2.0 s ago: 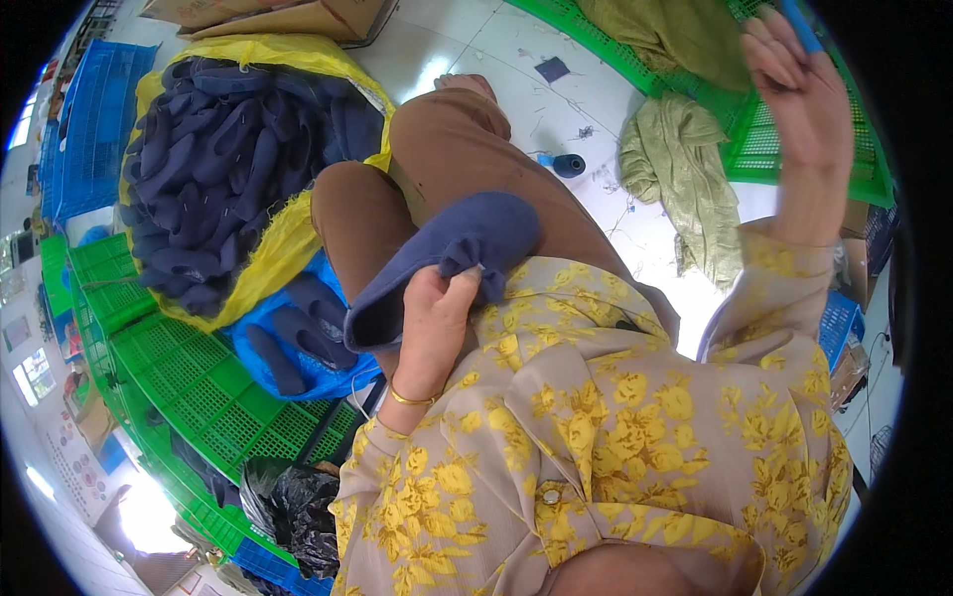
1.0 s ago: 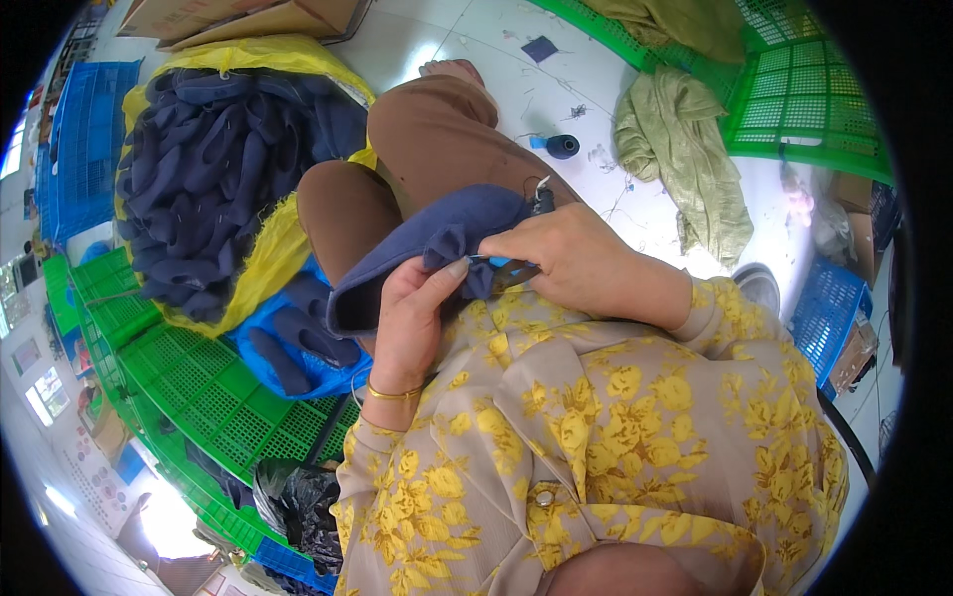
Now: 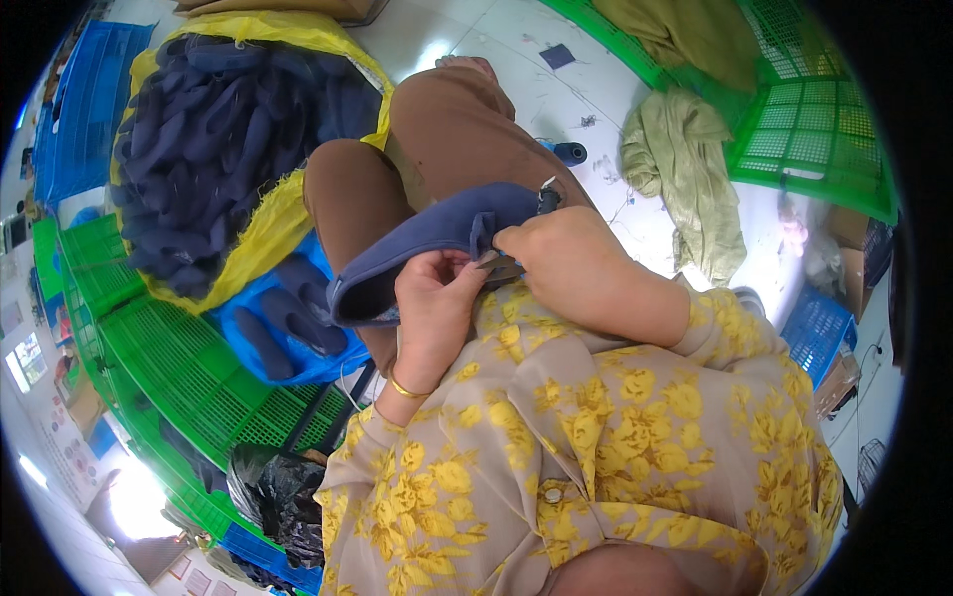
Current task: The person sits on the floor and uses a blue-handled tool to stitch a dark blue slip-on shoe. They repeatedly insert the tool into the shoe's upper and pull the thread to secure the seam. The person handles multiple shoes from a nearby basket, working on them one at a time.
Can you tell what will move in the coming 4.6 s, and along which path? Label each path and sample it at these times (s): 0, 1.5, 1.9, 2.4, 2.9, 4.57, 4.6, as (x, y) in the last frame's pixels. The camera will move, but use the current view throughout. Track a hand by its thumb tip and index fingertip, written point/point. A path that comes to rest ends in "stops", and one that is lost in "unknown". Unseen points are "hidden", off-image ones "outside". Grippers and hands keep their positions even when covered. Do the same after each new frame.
dark blue slip-on shoe with bow: (429, 243) (426, 242) (422, 241) (418, 239) (413, 244) (387, 234) (389, 235)
small black thread snips: (506, 268) hidden (526, 232) (514, 235) (472, 270) (469, 277) (469, 277)
left hand: (482, 260)/(473, 260) (480, 241)/(498, 243) (477, 240)/(486, 244) (479, 248)/(485, 241) (483, 262)/(490, 242) (419, 319)/(406, 307) (420, 319)/(407, 308)
right hand: (524, 262)/(522, 257) (543, 229)/(510, 227) (516, 241)/(507, 213) (527, 235)/(486, 188) (494, 254)/(474, 250) (469, 283)/(438, 285) (473, 283)/(439, 286)

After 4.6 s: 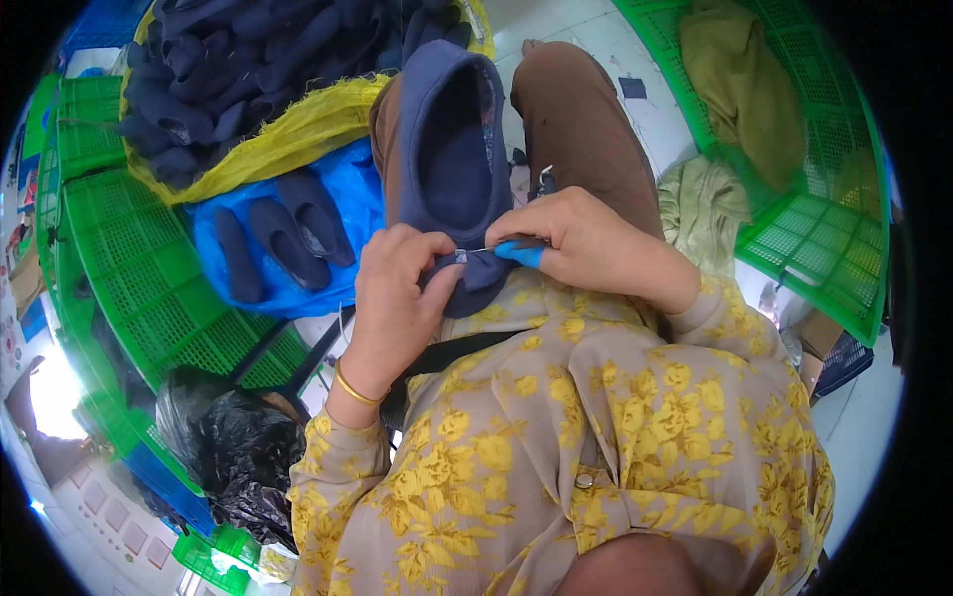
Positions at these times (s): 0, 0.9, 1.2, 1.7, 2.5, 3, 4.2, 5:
small black thread snips: (524, 241) (520, 246) (520, 246) (522, 244) (505, 251) (495, 256) (531, 248) (496, 243)
left hand: (451, 268)/(444, 252) (460, 273)/(455, 260) (462, 270)/(457, 256) (462, 271)/(457, 256) (463, 269)/(460, 254) (461, 271)/(465, 253) (459, 267)/(454, 257) (456, 266)/(452, 256)
right hand: (525, 248)/(491, 240) (535, 250)/(486, 250) (532, 248)/(484, 250) (533, 245)/(482, 250) (512, 262)/(493, 243) (506, 262)/(480, 239) (522, 254)/(502, 241) (512, 245)/(490, 236)

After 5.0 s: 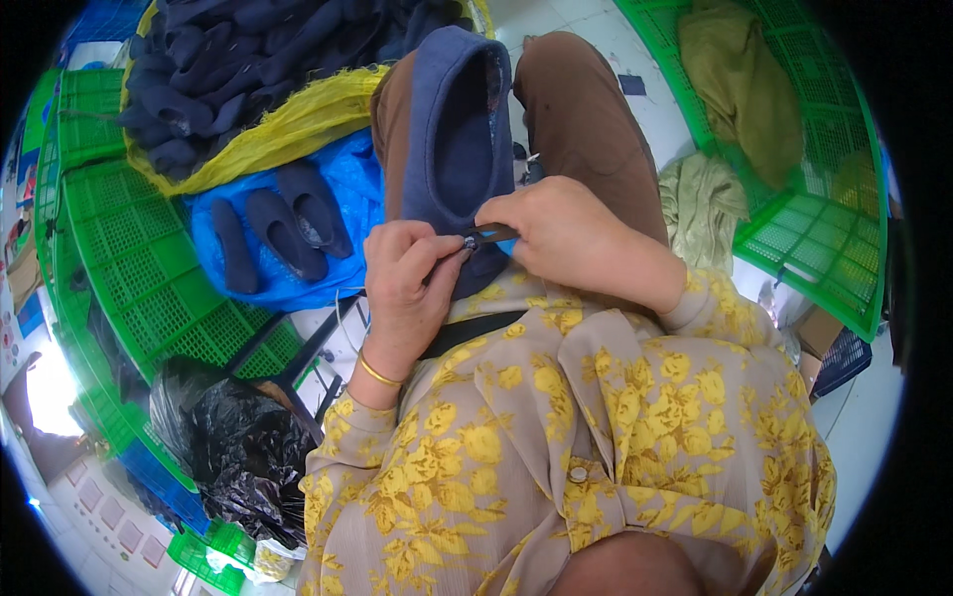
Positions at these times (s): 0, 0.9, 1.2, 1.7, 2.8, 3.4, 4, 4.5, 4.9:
dark blue slip-on shoe with bow: (459, 155) (443, 150) (446, 150) (432, 161) (446, 152) (441, 151) stops
small black thread snips: (497, 232) (477, 238) (467, 229) (486, 150) (483, 260) (466, 262) (469, 260) (471, 253) (476, 236)
left hand: (456, 255)/(453, 245) (450, 259)/(444, 247) (451, 260)/(444, 245) (450, 252)/(441, 239) (446, 251)/(439, 241) (442, 255)/(435, 240) (433, 264)/(432, 247) (437, 260)/(430, 241) (444, 260)/(438, 241)
right hand: (514, 235)/(491, 225) (493, 235)/(439, 217) (489, 230)/(454, 221) (440, 152)/(430, 144) (501, 261)/(484, 244) (481, 257)/(476, 245) (488, 258)/(484, 238) (492, 250)/(470, 226) (479, 244)/(457, 215)

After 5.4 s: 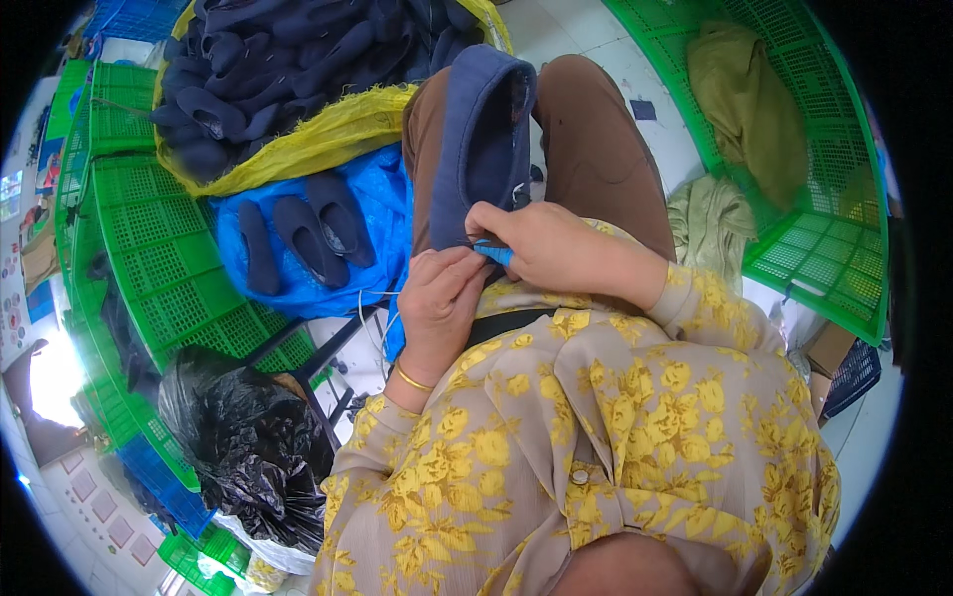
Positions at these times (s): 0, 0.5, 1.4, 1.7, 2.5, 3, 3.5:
dark blue slip-on shoe with bow: (476, 161) (475, 156) (462, 132) (498, 171) (496, 193) (506, 184) (518, 198)
small black thread snips: (493, 246) (476, 248) (647, 138) (635, 194) (676, 245) (682, 223) (603, 193)
left hand: (484, 271)/(479, 257) (479, 271)/(482, 258) (496, 182)/(482, 173) (546, 183)/(530, 185) (514, 138)/(519, 123) (530, 138)/(514, 133) (548, 131)/(548, 138)
right hand: (498, 252)/(482, 230) (484, 243)/(464, 224) (591, 149)/(577, 135) (602, 199)/(594, 195) (662, 238)/(659, 230) (654, 219)/(657, 206) (576, 201)/(581, 189)

